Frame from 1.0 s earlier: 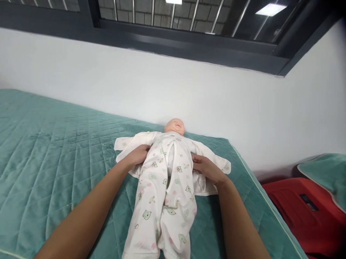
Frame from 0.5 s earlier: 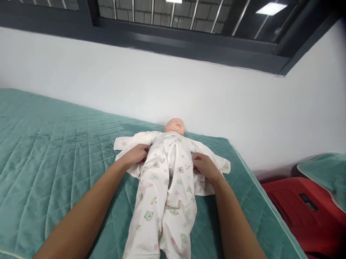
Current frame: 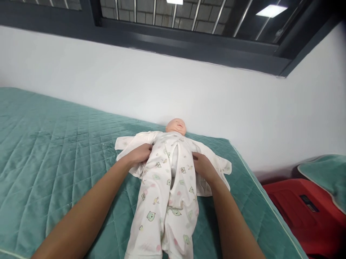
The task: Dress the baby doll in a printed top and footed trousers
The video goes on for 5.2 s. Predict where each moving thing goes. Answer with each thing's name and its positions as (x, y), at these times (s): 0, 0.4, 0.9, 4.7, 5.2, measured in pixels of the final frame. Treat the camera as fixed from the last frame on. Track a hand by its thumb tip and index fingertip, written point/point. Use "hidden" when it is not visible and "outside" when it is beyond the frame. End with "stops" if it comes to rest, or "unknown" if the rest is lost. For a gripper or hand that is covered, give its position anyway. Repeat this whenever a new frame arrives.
left hand: (157, 155)/(159, 154) (162, 154)/(167, 149) (164, 152)/(166, 148) unknown
right hand: (190, 160)/(186, 160) (189, 159)/(184, 151) (189, 157)/(184, 151) (186, 154)/(183, 151) (188, 151)/(183, 149)

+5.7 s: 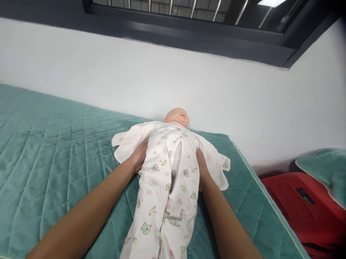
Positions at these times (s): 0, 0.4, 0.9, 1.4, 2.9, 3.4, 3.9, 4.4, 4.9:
white printed baby trousers: (168, 187) (166, 185) (166, 185) (167, 184) (168, 181) (167, 180) (165, 185) (161, 190) (161, 192)
right hand: (183, 152)/(181, 149) (184, 152)/(181, 148) (187, 150)/(182, 144) (197, 148)/(192, 146) (186, 137)/(186, 141) (185, 133)/(185, 134) (187, 137)/(183, 134) (166, 151)/(170, 155) (161, 247)/(155, 238)

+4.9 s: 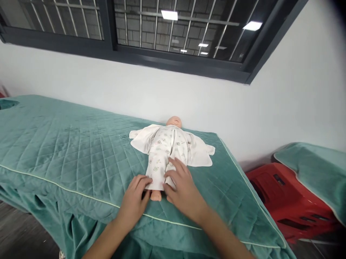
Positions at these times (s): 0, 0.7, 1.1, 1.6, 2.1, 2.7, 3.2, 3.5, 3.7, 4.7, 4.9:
white printed baby trousers: (167, 160) (167, 163) (168, 162) (170, 159) (169, 166) (167, 158) (166, 162) (169, 168) stops
left hand: (148, 188)/(154, 183) (145, 190)/(148, 189) (162, 191)/(168, 185) (167, 186)/(170, 184) (164, 199)/(170, 196) (148, 190)/(153, 188) (141, 198)/(147, 196) (141, 165)/(144, 160) (151, 155)/(156, 152) (165, 159)/(168, 154) (162, 158)/(165, 155)
right hand: (168, 180)/(165, 176) (168, 194)/(164, 195) (181, 200)/(177, 190) (181, 195)/(176, 194) (188, 213)/(181, 211) (163, 192)/(156, 190) (166, 200)/(158, 199) (190, 172)/(183, 166) (184, 165)/(178, 162) (184, 166)/(182, 165) (185, 167)/(182, 168)

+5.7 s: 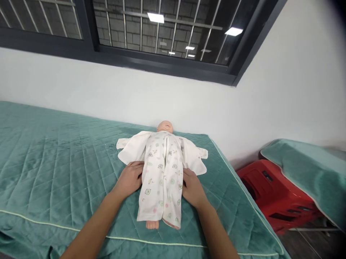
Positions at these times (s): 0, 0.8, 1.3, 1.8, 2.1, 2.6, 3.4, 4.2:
left hand: (143, 172)/(151, 170) (137, 159)/(138, 157) (136, 158)/(137, 158) (136, 158)/(138, 159) (136, 159)/(138, 159) (136, 160)/(138, 159) (136, 160)/(139, 160) (134, 160)/(136, 158)
right hand: (179, 179)/(175, 179) (195, 162)/(201, 164) (171, 159)/(171, 160) (177, 166)/(178, 159) (184, 166)/(186, 158) (185, 175)/(185, 172) (166, 174)/(163, 160) (174, 197)/(168, 184)

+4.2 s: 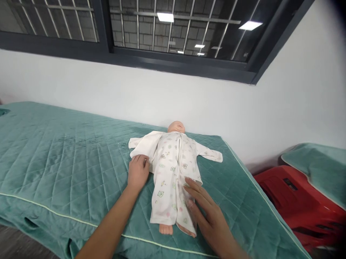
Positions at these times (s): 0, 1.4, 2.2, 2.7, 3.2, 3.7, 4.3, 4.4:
left hand: (146, 160)/(148, 159) (177, 158)/(172, 150) (184, 151)/(185, 154) (179, 132)/(180, 135) (180, 129)/(181, 131) (180, 132)/(180, 132) stops
right hand: (190, 203)/(184, 188) (167, 132)/(165, 131) (184, 129)/(183, 129) (182, 134)/(184, 138) (184, 130)/(182, 132) (183, 131)/(180, 132) (180, 134)/(180, 134) (179, 134)/(180, 134)

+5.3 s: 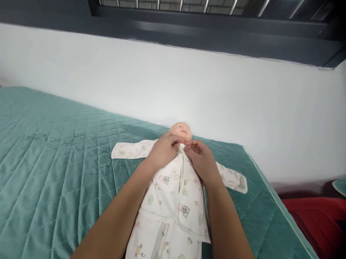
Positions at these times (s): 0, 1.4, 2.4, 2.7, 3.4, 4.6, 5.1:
left hand: (178, 144)/(187, 143) (183, 147)/(186, 144) (179, 142)/(188, 143) (181, 149)/(181, 157) (183, 158)/(183, 161) (183, 159)/(181, 158) (184, 159)/(183, 157)
right hand: (185, 147)/(185, 146) (185, 149)/(185, 145) (191, 145)/(192, 146) (184, 157)/(191, 164) (190, 159)/(188, 164) (188, 158)/(184, 159) (186, 165)/(182, 161)

